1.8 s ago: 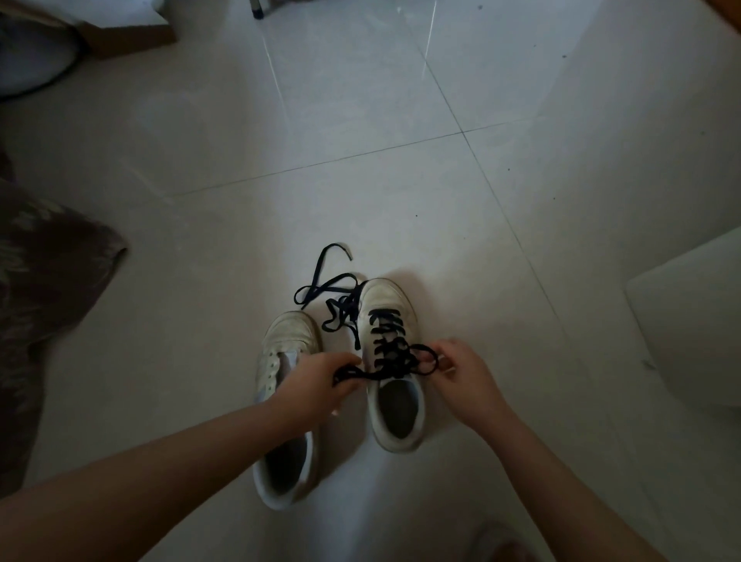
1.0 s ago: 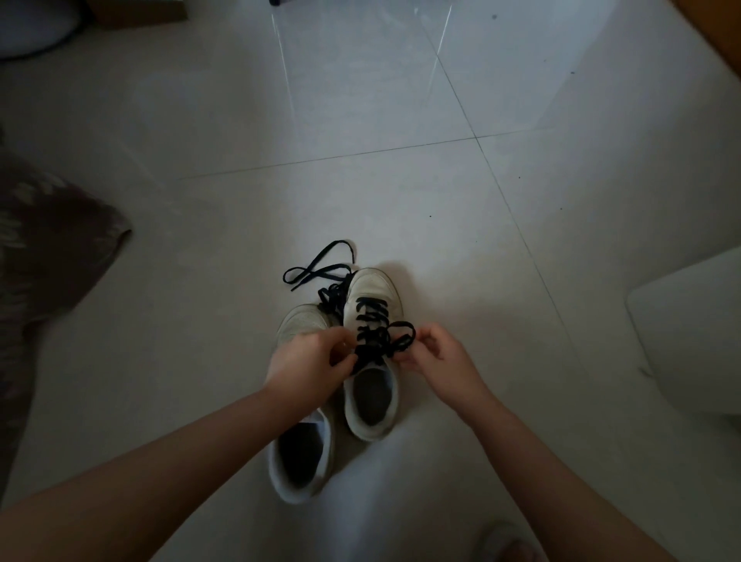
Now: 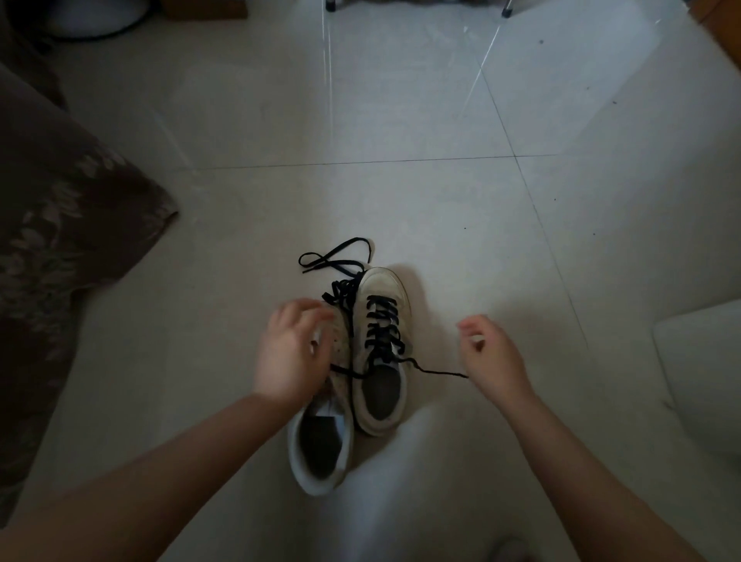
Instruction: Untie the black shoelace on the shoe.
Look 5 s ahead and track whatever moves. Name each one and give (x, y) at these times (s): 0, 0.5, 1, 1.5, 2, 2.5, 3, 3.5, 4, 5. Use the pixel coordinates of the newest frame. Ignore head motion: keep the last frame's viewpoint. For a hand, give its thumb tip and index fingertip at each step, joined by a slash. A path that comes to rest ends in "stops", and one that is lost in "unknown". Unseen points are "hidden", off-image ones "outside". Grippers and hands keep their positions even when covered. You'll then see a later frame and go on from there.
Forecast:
left hand: (328, 327)/(332, 315) (372, 374)/(374, 356) (381, 363)/(377, 342) (331, 337)/(321, 357) (339, 344)/(336, 327) (366, 359)/(358, 361) (370, 348)/(360, 346) (371, 349)/(359, 353) stops
right hand: (465, 338)/(456, 334) (387, 374)/(389, 352) (387, 369)/(395, 368) (447, 349)/(456, 367) (397, 339)/(394, 334) (368, 345)/(365, 342) (369, 342)/(378, 343) (386, 316)/(395, 341) (395, 302)/(398, 320) (369, 345)/(376, 337)

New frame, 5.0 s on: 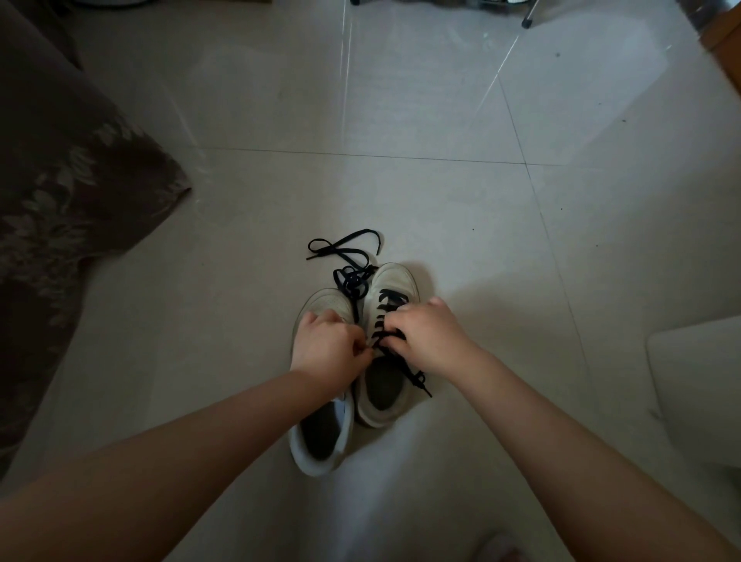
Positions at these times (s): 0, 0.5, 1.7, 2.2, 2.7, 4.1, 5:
left hand: (376, 338)/(363, 340) (376, 339)/(365, 339) (425, 344)/(410, 343) (399, 332)/(395, 344) (397, 340)/(395, 352) (413, 327)/(402, 344) (411, 339)/(395, 356)
right hand: (376, 333)/(383, 327) (385, 310)/(394, 321) (416, 352)/(408, 342) (420, 346)/(414, 345) (411, 351)/(404, 344) (421, 338)/(417, 343) (405, 347)/(416, 352)

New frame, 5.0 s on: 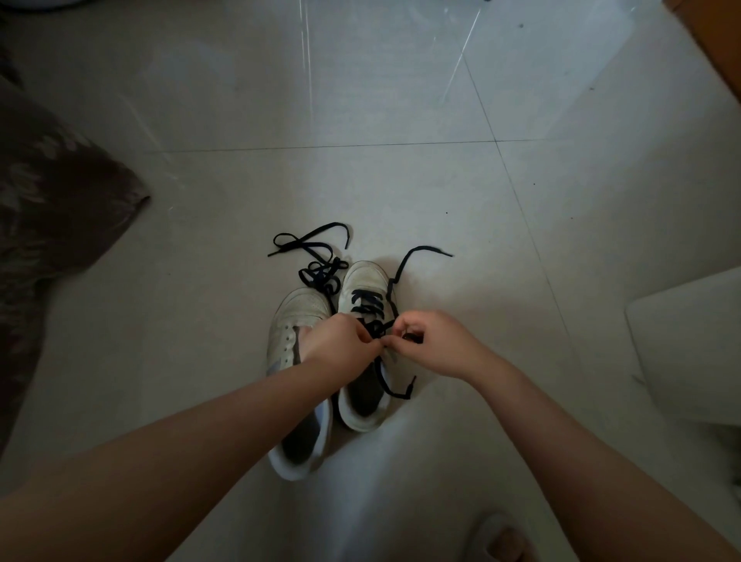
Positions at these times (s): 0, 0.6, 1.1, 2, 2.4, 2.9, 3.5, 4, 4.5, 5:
left hand: (387, 331)/(373, 350) (373, 329)/(368, 348) (377, 330)/(368, 346) (370, 336)/(341, 321) (358, 339)/(342, 334) (347, 344)/(343, 340) (346, 340)/(339, 346) (355, 337)/(343, 343) (360, 340)/(354, 336) (360, 342)/(347, 341)
right hand: (382, 339)/(393, 344) (452, 289)/(447, 291) (377, 342)/(380, 332) (399, 319)/(405, 324) (355, 328)/(353, 316) (367, 322)/(363, 324) (351, 310)/(364, 335) (379, 284)/(380, 307) (349, 330)/(365, 329) (356, 326)/(351, 317)

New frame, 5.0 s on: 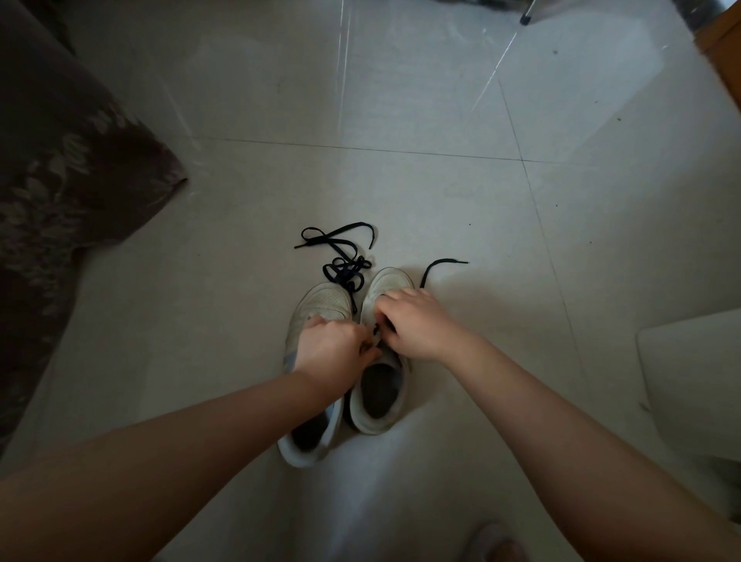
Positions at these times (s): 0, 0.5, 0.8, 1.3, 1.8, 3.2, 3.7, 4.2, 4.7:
black shoelace threaded in the sneaker: (386, 321) (396, 320) (384, 318) (396, 321) (394, 321) (411, 324) stops
left hand: (382, 340)/(367, 338) (379, 337)/(365, 340) (383, 337)/(370, 334) (377, 337)/(364, 339) (379, 334)/(362, 340) (402, 354)/(390, 362) (418, 348)/(405, 353) (408, 347)/(392, 362) (409, 345)/(390, 361)
right hand: (378, 323)/(373, 315) (410, 276)/(404, 279) (394, 315)/(372, 300) (410, 284)/(398, 276) (401, 299)/(388, 299) (422, 316)/(424, 322) (424, 350)/(419, 324) (430, 325)/(434, 325) (405, 347)/(409, 352)

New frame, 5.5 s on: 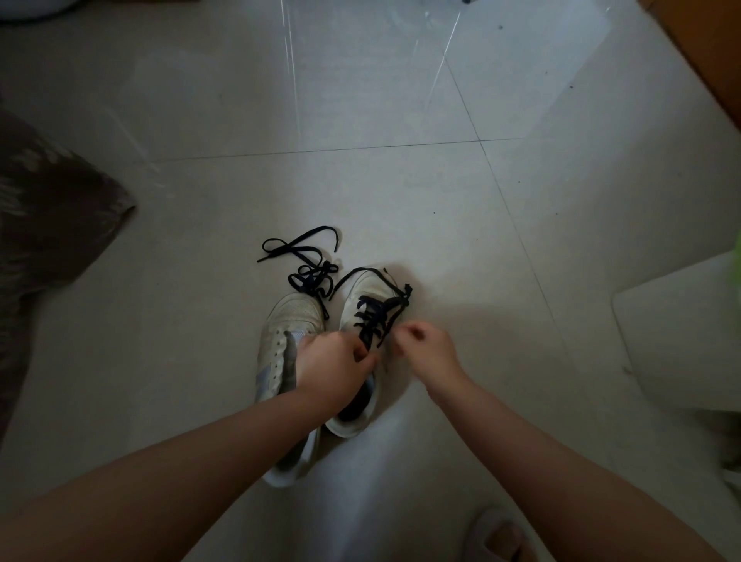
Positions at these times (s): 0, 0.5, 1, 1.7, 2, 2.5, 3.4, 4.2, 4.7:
black shoelace threaded in the sneaker: (377, 314) (378, 314) (377, 317) (375, 317) (379, 319) (372, 318) (376, 325) (372, 333) (368, 325)
left hand: (380, 342)/(365, 364) (378, 341)/(363, 361) (378, 341)/(365, 363) (376, 341)/(366, 360) (376, 339)/(362, 358) (368, 338)/(349, 334) (349, 329)/(341, 333) (345, 334)/(336, 338) (344, 336)/(338, 335)
right hand: (397, 330)/(391, 336) (377, 336)/(378, 349) (375, 337)/(377, 348) (378, 330)/(385, 343) (422, 315)/(421, 321) (384, 316)/(380, 315) (370, 318)/(369, 321) (356, 319)/(360, 327) (368, 298)/(367, 316)

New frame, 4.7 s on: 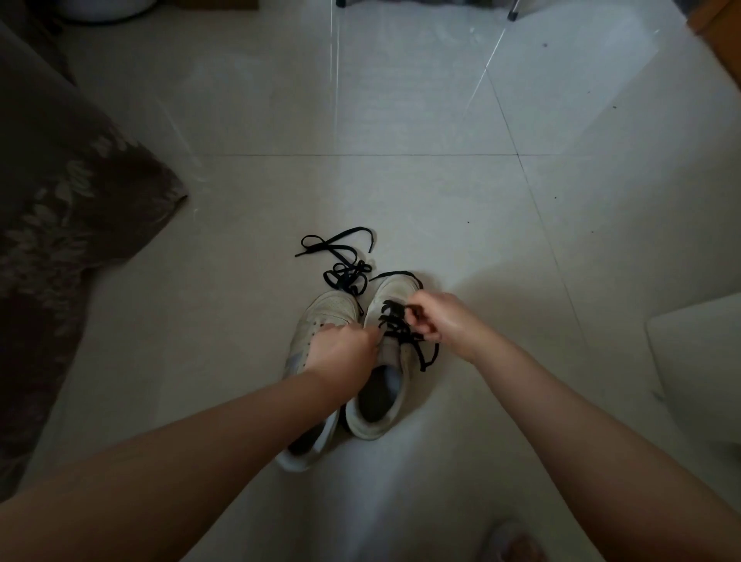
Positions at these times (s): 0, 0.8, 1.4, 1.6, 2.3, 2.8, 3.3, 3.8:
left hand: (377, 333)/(369, 332) (380, 333)/(371, 332) (380, 332)/(373, 332) (382, 334)/(373, 332) (384, 333)/(372, 333) (382, 338)/(370, 337) (377, 355)/(364, 358) (382, 338)/(370, 337)
right hand: (402, 298)/(401, 315) (381, 285)/(409, 325) (405, 290)/(411, 310) (416, 282)/(426, 299) (419, 296)/(417, 299) (393, 287)/(389, 288) (383, 322)/(368, 319) (422, 251)/(418, 246)

